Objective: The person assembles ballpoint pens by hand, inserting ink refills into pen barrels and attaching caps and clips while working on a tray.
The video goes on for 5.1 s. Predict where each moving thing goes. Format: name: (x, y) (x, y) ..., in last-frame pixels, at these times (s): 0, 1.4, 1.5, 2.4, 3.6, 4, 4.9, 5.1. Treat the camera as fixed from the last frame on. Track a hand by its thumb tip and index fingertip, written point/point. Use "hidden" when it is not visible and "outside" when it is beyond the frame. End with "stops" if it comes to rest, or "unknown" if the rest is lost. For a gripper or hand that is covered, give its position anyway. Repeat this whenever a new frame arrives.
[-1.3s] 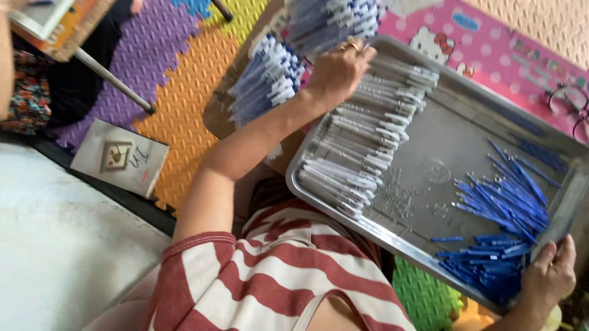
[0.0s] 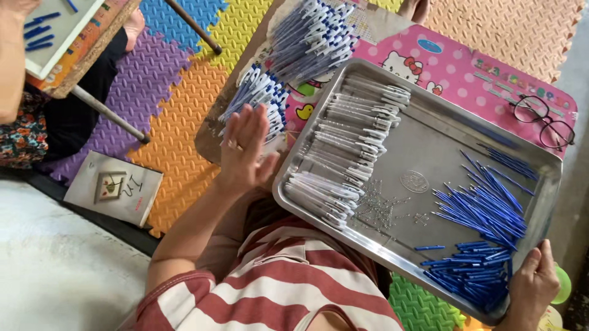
steel tray: (415, 181) (396, 170) stops
thin blue ink refill: hidden hidden hidden (474, 186) (388, 198) (381, 192) (423, 219) (414, 211)
left hand: (279, 154)/(266, 118) (360, 179)/(359, 187) (358, 186)/(363, 187) (370, 197)/(370, 202) (370, 211)/(375, 202) (356, 190)/(360, 184) (360, 201)/(360, 186) (360, 197)/(362, 185)
right hand: (538, 249)/(547, 240) (513, 203)/(518, 191) (485, 193)/(488, 180) (475, 189)/(467, 184) (384, 204)/(379, 202) (380, 208)/(378, 197) (436, 227)/(434, 225) (428, 215)/(423, 212)

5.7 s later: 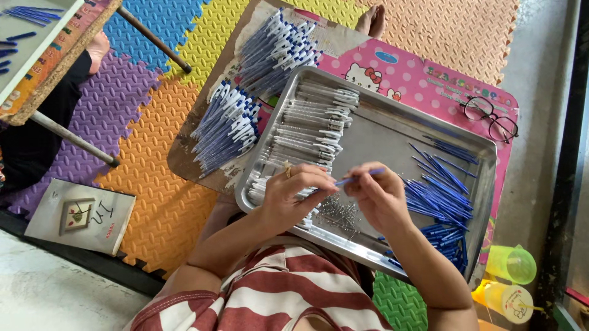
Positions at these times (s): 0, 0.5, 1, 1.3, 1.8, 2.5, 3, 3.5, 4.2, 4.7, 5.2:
thin blue ink refill: (355, 178) (561, 201) (518, 183) (470, 170) (439, 164) hidden hidden hidden hidden hidden hidden
clear pen barrel with white clip: hidden hidden (335, 95) (350, 138) (350, 147) (327, 187) (285, 181) (310, 201) (334, 201) (335, 209) (337, 218)
blue pen plunger: (391, 237) (391, 237) (391, 237) (391, 237) (391, 237) (391, 237) (391, 237) (388, 228) (371, 217) (374, 212) (396, 202)
small metal spring: (335, 185) (406, 185) (494, 186) (427, 161) (397, 157) hidden hidden hidden hidden hidden hidden
left hand: (337, 189)/(335, 187) (329, 100)/(340, 98) (332, 94)/(340, 94) (357, 141)/(364, 131) (346, 144)/(367, 144) (320, 189)/(332, 179) (292, 187)/(290, 172) (320, 208)/(318, 194) (350, 211)/(349, 200) (351, 217)/(351, 214) (351, 224)/(361, 210)
right hand: (365, 178)/(357, 174) (575, 190)/(575, 187) (546, 182)/(539, 177) (495, 176)/(486, 165) (459, 167)/(452, 161) (336, 226)/(343, 189) (431, 194)/(426, 189) (395, 236)/(399, 231) (361, 222)/(360, 213) (381, 214)/(377, 205) (403, 200)/(398, 193)

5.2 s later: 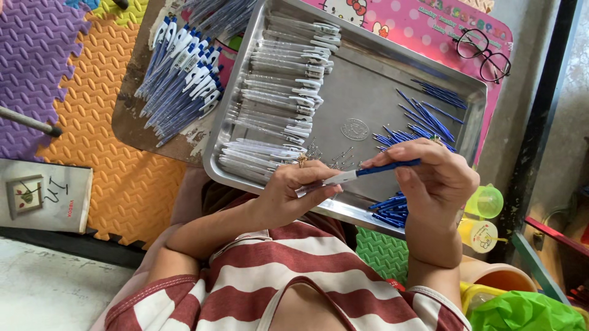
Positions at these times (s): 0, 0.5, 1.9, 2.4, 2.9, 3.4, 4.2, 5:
clear pen barrel with white clip: (319, 185) (327, 180) (341, 181) (336, 183) (335, 189) (343, 193) (340, 188) (347, 179)
blue pen plunger: (388, 166) (373, 155) (375, 141) (369, 140) (371, 150) (385, 155) (380, 148) (380, 159)
left hand: (336, 192)/(347, 174) (335, 188)/(343, 179) (343, 200)/(367, 180) (340, 200)/(365, 180) (340, 204)/(366, 188) (345, 207)/(371, 193) (345, 200)/(369, 178) (347, 184)/(363, 169)
right hand: (398, 165)/(392, 155) (372, 156)/(366, 152) (388, 177)/(377, 125) (379, 179)/(373, 129) (388, 170)/(369, 143) (390, 153)/(381, 148) (377, 169)/(373, 142) (353, 186)/(329, 150)

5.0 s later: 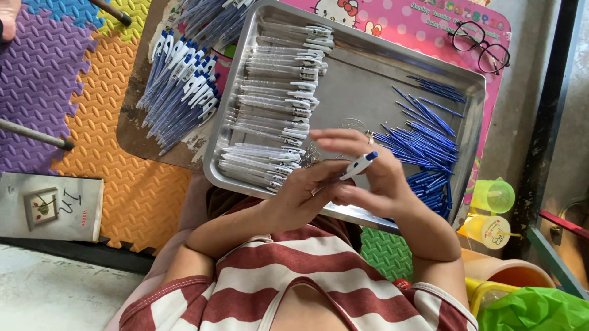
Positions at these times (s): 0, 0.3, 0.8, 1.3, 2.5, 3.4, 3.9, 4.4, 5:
clear pen barrel with white clip: (341, 178) (343, 181) (340, 174) (340, 171) (323, 163) (195, 130) hidden hidden hidden
blue pen plunger: (371, 156) (379, 169) (372, 154) (366, 149) (353, 149) hidden hidden hidden hidden
left hand: (340, 183)/(355, 168) (347, 184)/(362, 173) (348, 180)/(361, 170) (344, 175)/(358, 168) (317, 170)/(325, 158) (201, 133)/(196, 127) (246, 112)/(245, 103) (277, 120)/(275, 115) (324, 177)/(327, 168)
right hand: (342, 184)/(317, 150) (399, 152)/(325, 158) (381, 138)/(315, 157) (323, 173)/(309, 157) (336, 191)/(326, 134) (381, 171)/(364, 136) unknown

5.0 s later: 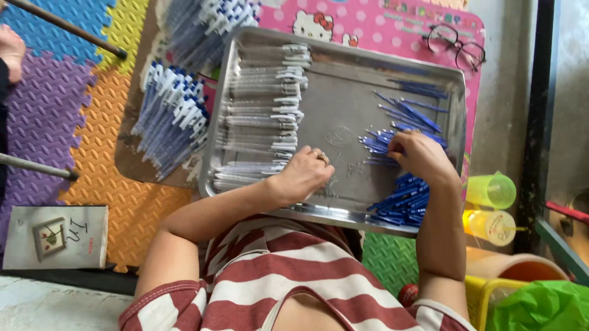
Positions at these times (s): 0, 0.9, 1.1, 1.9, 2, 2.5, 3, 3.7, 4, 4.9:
thin blue ink refill: hidden (406, 120) (409, 124) (403, 125) (402, 127) (393, 133) (381, 145) (363, 140) (394, 122) (376, 137)
clear pen barrel with white clip: hidden hidden hidden hidden hidden hidden hidden hidden (273, 115) (309, 137)
small metal spring: hidden hidden hidden (339, 135) (332, 143) (336, 145) (341, 142) (339, 143) (378, 121) (350, 137)
left hand: (323, 184)/(324, 175) (332, 161)/(328, 157) (328, 154)/(336, 151) (323, 149)/(338, 140) (322, 149)/(332, 144) (338, 150)/(339, 143) (335, 144)/(338, 139) (336, 150)/(336, 127) (287, 127)/(286, 114) (325, 136)/(331, 130)
right hand: (389, 158)/(393, 152) (405, 132)/(404, 120) (406, 131)/(403, 119) (394, 128)/(382, 131) (394, 128)/(383, 131) (387, 136)/(381, 132) (376, 149)/(375, 145) (364, 143)/(360, 137) (397, 126)/(395, 118) (372, 142)/(373, 136)

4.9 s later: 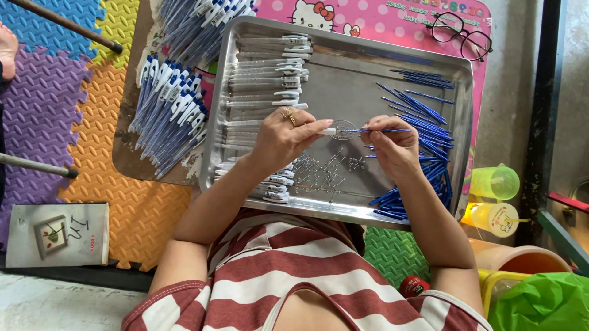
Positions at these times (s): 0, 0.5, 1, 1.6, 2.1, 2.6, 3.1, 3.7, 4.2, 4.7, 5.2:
thin blue ink refill: (375, 131) (357, 137) hidden hidden hidden hidden hidden hidden hidden hidden hidden
clear pen barrel with white clip: (306, 131) (321, 145) (320, 144) (318, 141) (317, 140) (320, 152) (312, 136) (319, 142) (325, 156) (326, 156) (342, 151)
blue pen plunger: hidden hidden hidden hidden (423, 175) (352, 146) (339, 138) (351, 137) (372, 131) (358, 134) (375, 125)
left hand: (323, 130)/(329, 124) (331, 149)/(341, 136) (334, 150)/(343, 134) (328, 138)/(331, 121) (327, 138)/(330, 121) (333, 152)/(338, 134) (328, 139)/(328, 119) (334, 148)/(335, 128) (337, 161)/(345, 143) (335, 162)/(343, 145) (335, 164)/(346, 152)
right hand: (371, 136)/(373, 129) (349, 141)/(350, 132) (336, 162)/(341, 111) (413, 193)/(414, 180) (433, 166)/(431, 158) (367, 139)/(372, 132) (337, 143)/(336, 135) (350, 143)/(346, 130) (390, 126)/(386, 120) (356, 133)/(356, 126) (370, 120)/(364, 115)

